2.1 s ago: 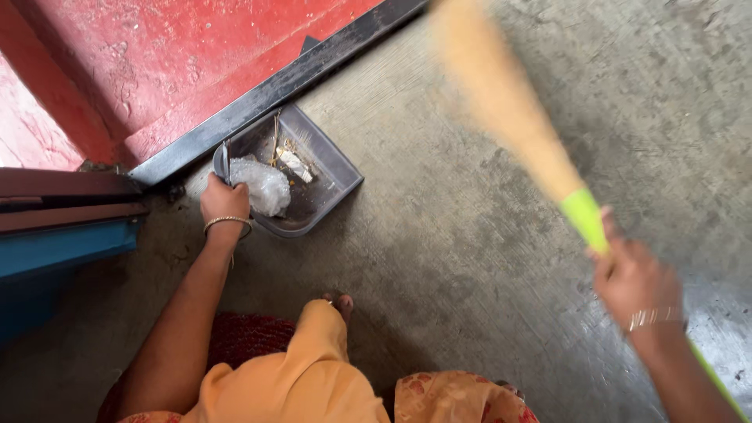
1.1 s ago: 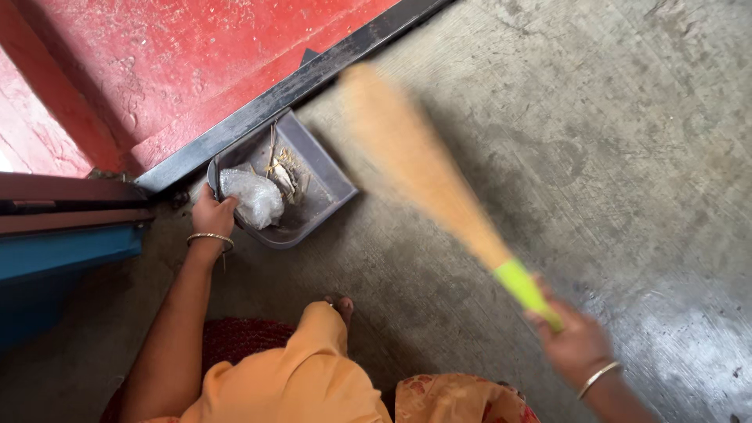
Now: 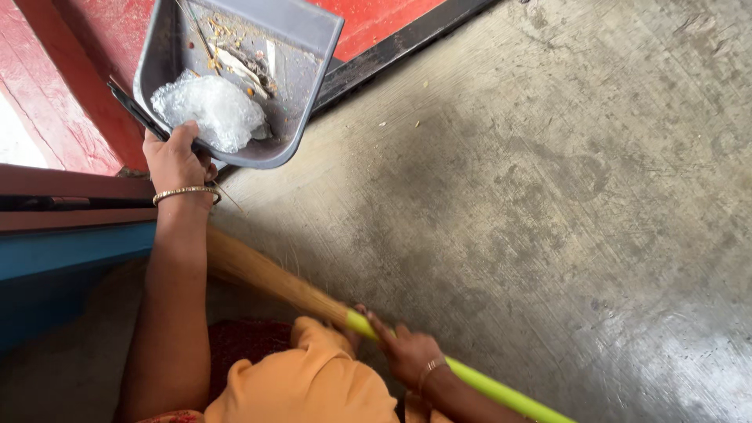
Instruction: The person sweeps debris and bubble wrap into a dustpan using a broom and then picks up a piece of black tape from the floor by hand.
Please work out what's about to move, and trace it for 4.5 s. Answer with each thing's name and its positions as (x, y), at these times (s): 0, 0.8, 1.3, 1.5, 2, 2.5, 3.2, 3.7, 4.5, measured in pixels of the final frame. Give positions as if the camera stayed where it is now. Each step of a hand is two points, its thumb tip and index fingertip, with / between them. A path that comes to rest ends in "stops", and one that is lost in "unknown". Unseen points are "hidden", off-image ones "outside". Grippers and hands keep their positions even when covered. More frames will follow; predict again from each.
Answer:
grass broom with green handle: (350, 318) (417, 268) (419, 269) (361, 299) (369, 292) (437, 285) (432, 268) (530, 207) (490, 288)
gray plastic dustpan: (237, 75) (208, 82) (213, 80) (225, 83) (211, 84) (217, 94) (232, 97) (224, 101) (297, 178)
bunch of black pens and a thin stick: (139, 112) (110, 126) (113, 115) (128, 118) (123, 128) (120, 125) (135, 123) (127, 129) (214, 156)
left hand: (192, 124)/(181, 112) (164, 139)/(152, 123) (167, 128)/(155, 112) (179, 134)/(164, 116) (174, 135)/(156, 113) (169, 137)/(156, 124) (182, 138)/(167, 120) (172, 143)/(158, 127) (234, 178)/(231, 160)
right hand: (394, 345)/(382, 312) (445, 304)/(445, 277) (447, 309)/(445, 286) (393, 332)/(386, 301) (404, 332)/(393, 301) (473, 332)/(466, 311) (469, 310)/(469, 280) (550, 256)/(556, 233) (523, 335)/(523, 301)

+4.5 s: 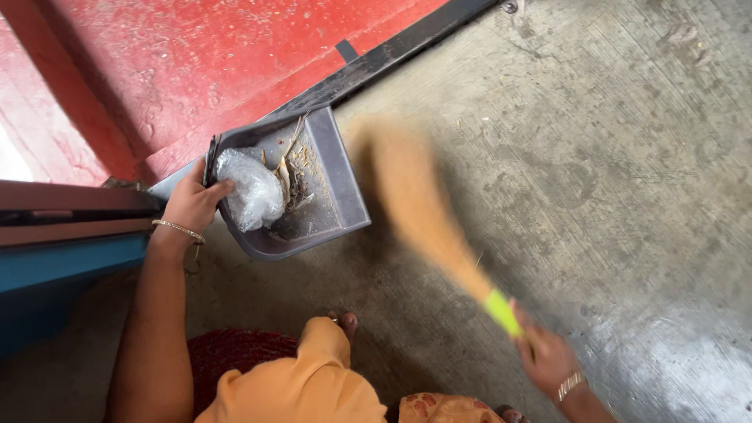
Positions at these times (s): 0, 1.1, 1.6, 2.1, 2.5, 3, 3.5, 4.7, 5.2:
grass broom with green handle: (484, 291) (702, 180) (667, 194) (577, 231) (506, 295) (496, 280) (540, 217) (438, 318) (407, 302)
gray plastic dustpan: (294, 183) (353, 159) (356, 152) (366, 150) (354, 162) (322, 181) (313, 187) (271, 211) (241, 221)
bunch of black pens and a thin stick: (210, 162) (293, 146) (294, 137) (310, 132) (297, 144) (264, 166) (251, 173) (222, 211) (195, 220)
left hand: (231, 184)/(227, 165) (302, 165)/(291, 157) (303, 158)/(290, 151) (315, 153)/(301, 146) (302, 166)/(289, 157) (271, 187)/(256, 184) (259, 193)/(245, 191) (234, 228)/(222, 224) (208, 236)/(191, 235)
right hand: (517, 337)/(517, 304) (682, 218)/(705, 211) (661, 245)/(687, 220) (591, 283)/(607, 248) (525, 352)/(543, 321) (514, 339)/(527, 298) (549, 265)/(563, 236) (475, 371)/(480, 330) (444, 352)/(443, 310)

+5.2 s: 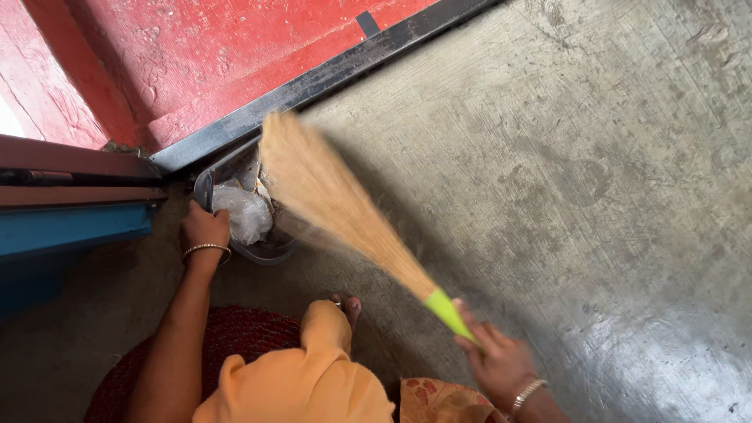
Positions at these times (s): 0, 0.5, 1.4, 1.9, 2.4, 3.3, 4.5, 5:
grass broom with green handle: (425, 289) (498, 258) (318, 344) (323, 336) (348, 324) (452, 232) (576, 218) (643, 166)
gray plastic dustpan: (256, 197) (281, 185) (197, 87) (186, 86) (246, 94) (240, 109) (318, 179) (356, 145)
bunch of black pens and a thin stick: (209, 194) (205, 188) (99, 137) (87, 136) (141, 123) (135, 133) (256, 166) (298, 129)
left hand: (222, 211)/(204, 209) (231, 202)/(223, 191) (154, 144)/(143, 133) (141, 142)/(130, 134) (188, 137)/(181, 129) (179, 149)/(168, 134) (266, 186)/(252, 181) (303, 151)/(290, 147)
right hand: (461, 340)/(461, 299) (519, 314)/(526, 281) (382, 389)/(350, 341) (378, 363)/(372, 344) (399, 369)/(385, 327) (474, 272)/(479, 241) (589, 273)/(606, 245) (633, 223)/(656, 196)

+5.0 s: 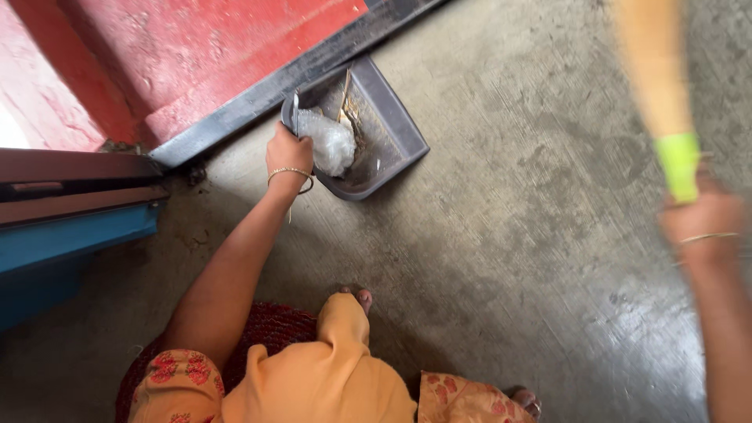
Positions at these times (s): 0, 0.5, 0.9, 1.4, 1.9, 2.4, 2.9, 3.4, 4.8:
grass broom with green handle: (674, 139) (687, 137) (631, 200) (551, 243) (548, 246) (482, 266) (549, 222) (464, 193) (465, 197)
gray plastic dustpan: (357, 129) (356, 124) (363, 125) (326, 151) (292, 182) (270, 193) (261, 187) (126, 87) (212, 102)
piece of black tape: (348, 1) (348, 1) (348, 1) (348, 1) (348, 1) (348, 1) (348, 1) (348, 1) outside
bunch of black pens and a thin stick: (295, 115) (295, 110) (303, 109) (264, 149) (226, 189) (203, 199) (182, 193) (9, 145) (117, 125)
left hand: (302, 139)/(289, 135) (304, 134)/(289, 132) (308, 135)/(293, 132) (273, 169)/(258, 168) (242, 206)/(226, 203) (222, 216)/(204, 215) (210, 209)/(200, 201) (84, 152)/(74, 140) (153, 129)/(149, 116)
right hand: (660, 202)/(689, 172) (664, 207)/(692, 165) (633, 268)/(654, 233) (572, 311)/(584, 283) (567, 307)/(581, 269) (504, 328)/(510, 289) (558, 297)/(572, 256) (495, 234)/(499, 218) outside

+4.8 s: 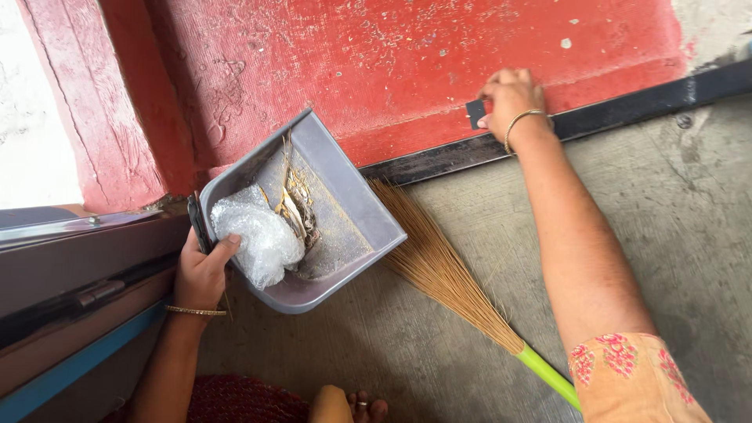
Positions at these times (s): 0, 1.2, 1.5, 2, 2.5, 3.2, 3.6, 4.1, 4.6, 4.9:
gray plastic dustpan: (303, 214) (341, 226) stops
piece of black tape: (476, 113) (478, 262) outside outside outside outside outside outside outside outside
bunch of black pens and a thin stick: (199, 223) (307, 271) (350, 290) (382, 337) (410, 374) (424, 363) (435, 365) (434, 366) (429, 362) (429, 368)
left hand: (235, 233)/(233, 214) (295, 241)/(285, 222) (408, 332)/(411, 312) (423, 364)/(436, 373) outside/(475, 393) (473, 408)/(483, 402) (476, 413)/(484, 412) outside/(490, 402) (479, 419)/(490, 395) outside/(491, 408)
right hand: (482, 115)/(485, 89) (500, 217)/(512, 238) (467, 354)/(476, 385) (460, 415)/(469, 412) outside outside (548, 398)/(507, 402) (534, 396)/(504, 399) (514, 401)/(497, 385) (509, 400)/(488, 381)

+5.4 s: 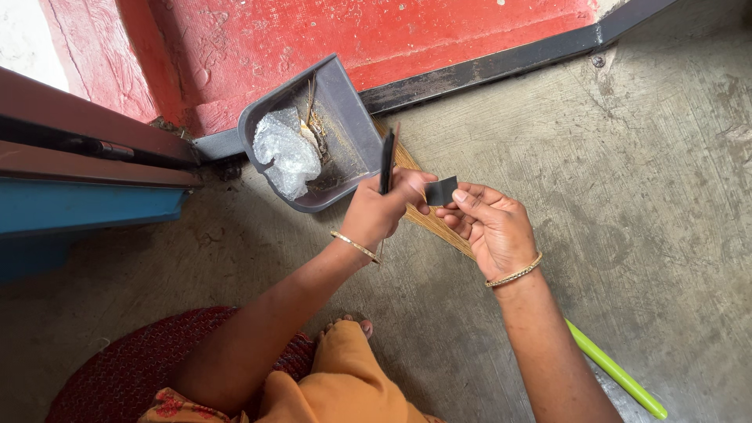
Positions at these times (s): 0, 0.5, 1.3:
piece of black tape: (441, 192) (423, 176) hidden
bunch of black pens and a thin stick: (388, 161) (373, 181) (203, 146)
left hand: (422, 183)/(432, 182) (370, 157)/(414, 151) (252, 154)/(228, 165)
right hand: (462, 195)/(455, 190) (436, 193)/(434, 194) (478, 294)/(510, 247)

